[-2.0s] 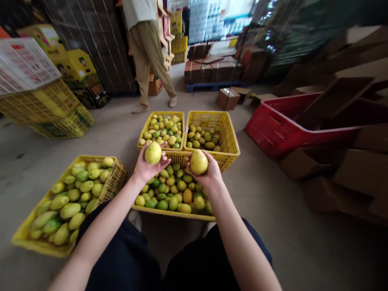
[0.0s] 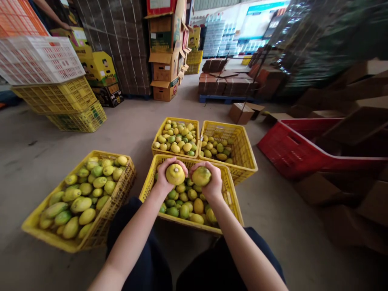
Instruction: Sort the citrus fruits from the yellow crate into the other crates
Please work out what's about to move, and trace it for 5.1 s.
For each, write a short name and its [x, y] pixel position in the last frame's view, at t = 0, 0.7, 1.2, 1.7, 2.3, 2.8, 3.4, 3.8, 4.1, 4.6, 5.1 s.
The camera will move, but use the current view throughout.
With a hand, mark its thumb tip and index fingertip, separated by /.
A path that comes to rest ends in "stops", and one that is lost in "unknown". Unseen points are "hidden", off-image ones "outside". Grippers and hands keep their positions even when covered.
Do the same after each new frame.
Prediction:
yellow lemon: [175, 174] [169, 164] [166, 163] [166, 167] [176, 177] [175, 178] [169, 165] [170, 167] [171, 166] [170, 167] [169, 174]
greenish-yellow lemon: [201, 176] [199, 172] [206, 165] [204, 170] [198, 177] [198, 179] [197, 166] [198, 168] [195, 168] [199, 168] [200, 174]
left hand: [175, 158]/[181, 168] [164, 159]/[170, 153] [159, 151]/[172, 152] [161, 152]/[171, 157] [174, 162]/[179, 168] [175, 162]/[184, 174] [165, 160]/[173, 158] [165, 162]/[172, 158] [165, 160]/[170, 157] [168, 157]/[174, 154] [170, 161]/[171, 164]
right hand: [206, 161]/[194, 170] [206, 158]/[196, 163] [211, 154]/[202, 157] [208, 156]/[199, 160] [199, 164]/[196, 171] [199, 166]/[194, 173] [200, 162]/[194, 160] [202, 163]/[197, 162] [198, 162]/[194, 162] [204, 157]/[198, 158] [198, 161]/[198, 164]

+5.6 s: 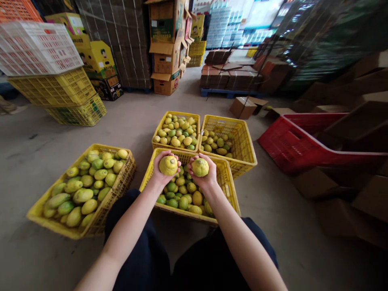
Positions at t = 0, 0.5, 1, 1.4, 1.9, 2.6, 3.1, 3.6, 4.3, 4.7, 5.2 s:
yellow lemon: [168, 166] [168, 166] [167, 159] [167, 156] [168, 152] [168, 154] [166, 155] [168, 157] [168, 156] [168, 163] [170, 158]
greenish-yellow lemon: [200, 167] [200, 168] [199, 163] [196, 158] [194, 159] [195, 160] [196, 161] [192, 163] [195, 163] [201, 165] [199, 159]
left hand: [170, 152]/[170, 156] [170, 152]/[169, 156] [163, 152]/[168, 149] [162, 148]/[165, 147] [164, 151]/[171, 144] [165, 147]/[172, 141] [162, 143]/[168, 144] [165, 148]/[173, 144] [161, 146]/[171, 143] [167, 148]/[173, 153] [166, 150]/[176, 146]
right hand: [198, 154]/[198, 158] [198, 155]/[198, 158] [199, 154]/[196, 152] [197, 153]/[200, 150] [199, 152]/[192, 151] [198, 150]/[192, 152] [196, 150]/[196, 152] [194, 151]/[191, 153] [197, 152]/[194, 152] [204, 150]/[198, 154] [203, 152]/[198, 146]

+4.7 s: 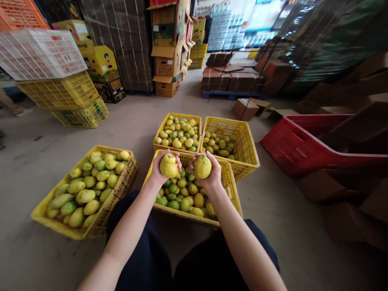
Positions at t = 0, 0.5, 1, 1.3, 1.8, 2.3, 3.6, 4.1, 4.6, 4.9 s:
yellow lemon: [169, 165] [171, 159] [165, 157] [159, 157] [146, 154] [148, 154] [235, 134] hidden hidden hidden
greenish-yellow lemon: [202, 167] [199, 161] [199, 161] [196, 165] [182, 170] hidden hidden hidden hidden hidden
left hand: [168, 149]/[174, 154] [167, 152]/[177, 148] [160, 149]/[168, 141] [155, 151]/[158, 143] [141, 148]/[144, 141] [144, 148]/[149, 140] [215, 138]/[216, 137] [173, 175]/[176, 172] unknown
right hand: [204, 151]/[199, 155] [204, 154]/[199, 148] [203, 153]/[199, 147] [198, 156]/[195, 152] [184, 162]/[182, 162] [180, 153]/[177, 155] [223, 176]/[225, 175] [220, 174]/[220, 171] [223, 169]/[224, 167] [214, 167]/[209, 167]

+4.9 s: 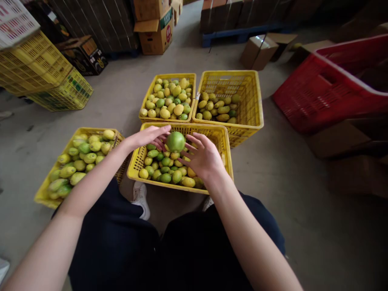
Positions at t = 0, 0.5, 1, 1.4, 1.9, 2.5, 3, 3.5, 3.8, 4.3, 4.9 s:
green citrus with pale stripes: [176, 142] [191, 154] [211, 143] [207, 149] [197, 156] [175, 150] [178, 136] [179, 140] [177, 136] [173, 130] [179, 130]
round green citrus: hidden hidden [162, 157] [160, 134] [174, 152] [157, 141] [162, 130] [164, 139] [161, 137] [162, 136] [164, 139]
left hand: [169, 127]/[171, 139] [169, 167]/[167, 165] [171, 164]/[170, 157] [163, 137]/[161, 127] [169, 142]/[179, 130] [142, 122]/[163, 112] [155, 123]/[160, 113] [155, 124]/[169, 128] [153, 125]/[167, 128] [151, 123]/[168, 124] [159, 128]/[171, 142]
right hand: [194, 135]/[189, 136] [191, 140]/[190, 140] [211, 127]/[210, 127] [208, 133]/[208, 133] [208, 141]/[202, 133] [183, 141]/[179, 127] [182, 140]/[183, 125] [186, 121]/[173, 143] [183, 127]/[171, 147] [166, 139]/[177, 123] [168, 132]/[178, 118]

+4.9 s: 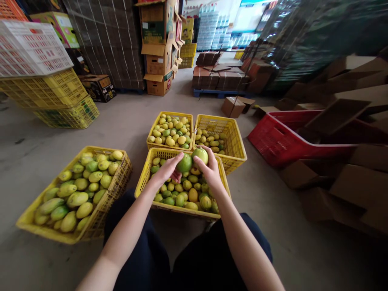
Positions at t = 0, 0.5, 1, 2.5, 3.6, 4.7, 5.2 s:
green citrus with pale stripes: [200, 157] [197, 165] [194, 168] [196, 165] [200, 165] [207, 160] [204, 161]
round green citrus: [184, 162] [175, 158] [178, 160] [171, 161] [175, 162] [187, 159] [185, 158]
left hand: [182, 154]/[189, 165] [169, 149]/[182, 156] [172, 153]/[184, 158] [164, 155]/[180, 162] [169, 156]/[184, 161] [182, 152]/[190, 153] [180, 151]/[188, 152]
right hand: [193, 157]/[197, 148] [199, 155]/[195, 157] [195, 158]/[190, 159] [196, 157]/[191, 157] [202, 155]/[198, 155] [212, 156]/[207, 156] [209, 155]/[205, 155]

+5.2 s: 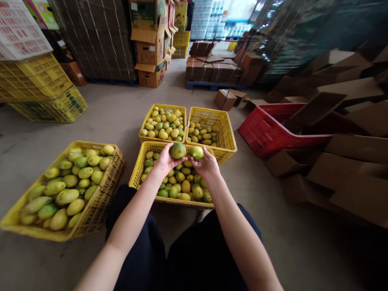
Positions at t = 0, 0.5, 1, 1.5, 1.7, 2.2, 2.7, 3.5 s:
green citrus with pale stripes: [196, 153] [194, 153] [191, 152] [191, 150] [192, 150] [189, 148] [191, 160] [187, 164]
round green citrus: [178, 150] [175, 150] [172, 151] [170, 151] [170, 151] [170, 150] [167, 159] [168, 159]
left hand: [173, 144]/[181, 144] [171, 144]/[179, 144] [168, 145]/[176, 145] [165, 146]/[173, 146] [165, 146]/[173, 146] [165, 146]/[170, 139] [164, 144]/[175, 152] [166, 144]/[176, 154]
right hand: [201, 147]/[197, 146] [198, 148]/[193, 146] [195, 149]/[189, 146] [197, 147]/[191, 145] [196, 146]/[191, 144] [197, 143]/[192, 137] [194, 145]/[188, 156] [187, 150]/[182, 161]

